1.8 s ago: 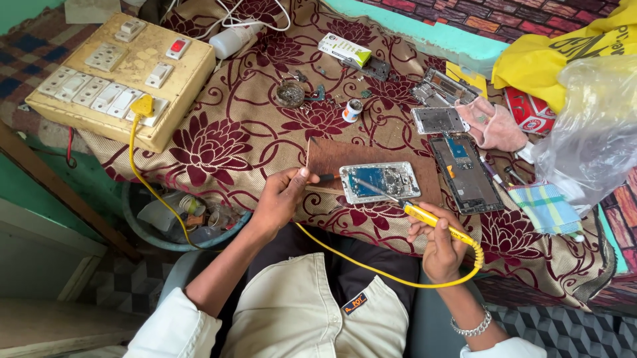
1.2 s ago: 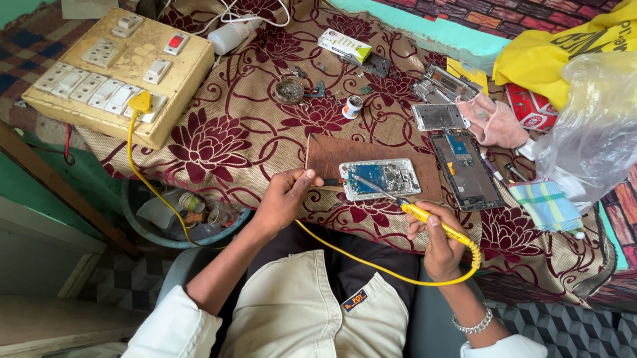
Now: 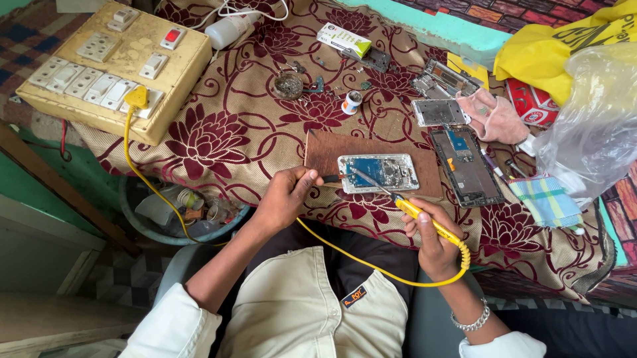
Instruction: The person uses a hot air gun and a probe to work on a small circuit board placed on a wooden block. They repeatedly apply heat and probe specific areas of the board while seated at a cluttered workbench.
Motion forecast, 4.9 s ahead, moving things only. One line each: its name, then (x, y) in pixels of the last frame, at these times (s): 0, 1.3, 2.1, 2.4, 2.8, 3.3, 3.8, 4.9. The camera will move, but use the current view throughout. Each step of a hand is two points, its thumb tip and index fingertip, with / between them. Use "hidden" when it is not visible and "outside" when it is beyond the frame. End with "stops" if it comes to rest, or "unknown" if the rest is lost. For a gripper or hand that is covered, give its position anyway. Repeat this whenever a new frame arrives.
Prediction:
opened white phone with blue circuit board: (378, 173) (376, 170) (376, 170) (375, 169) (374, 166) (372, 162) stops
right hand: (423, 214)/(413, 201) (410, 218)/(405, 201) (426, 208)/(413, 196) (423, 209)/(412, 196) (420, 209)/(410, 195) (416, 209)/(407, 194) (411, 213)/(403, 196) (409, 216)/(404, 200)

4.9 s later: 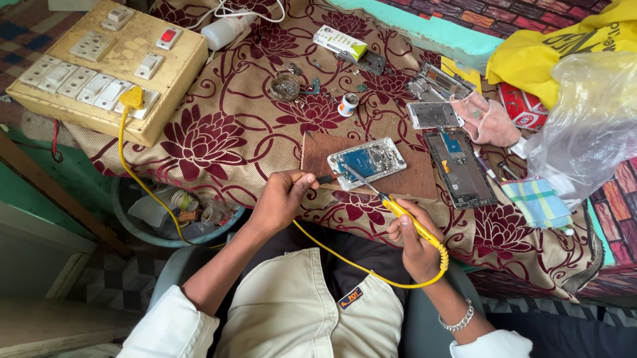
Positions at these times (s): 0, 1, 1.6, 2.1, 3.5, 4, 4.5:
yellow soldering iron: (395, 208) (389, 206) (398, 207) (409, 212) (374, 210) (385, 211) (417, 200)
black and orange screwdriver: (322, 179) (320, 177) (316, 178) (304, 172) (309, 170) (302, 173) (287, 165)
left hand: (314, 176)/(315, 190) (313, 177)/(313, 189) (307, 176)/(307, 188) (295, 173)/(295, 183) (287, 197)/(307, 187) (298, 192)/(306, 174) (281, 170)/(283, 159)
right hand: (404, 217)/(399, 201) (394, 218)/(392, 199) (402, 220)/(401, 200) (408, 224)/(409, 203) (373, 227)/(367, 213) (385, 223)/(385, 210) (413, 206)/(422, 193)

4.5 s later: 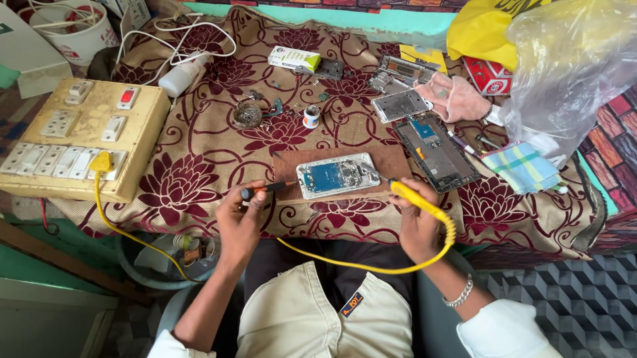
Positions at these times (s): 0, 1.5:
yellow soldering iron: (404, 191) (412, 179)
black and orange screwdriver: (271, 187) (251, 153)
left hand: (266, 193)/(266, 182) (237, 199)/(215, 164)
right hand: (402, 198)/(408, 184) (426, 180)/(408, 176)

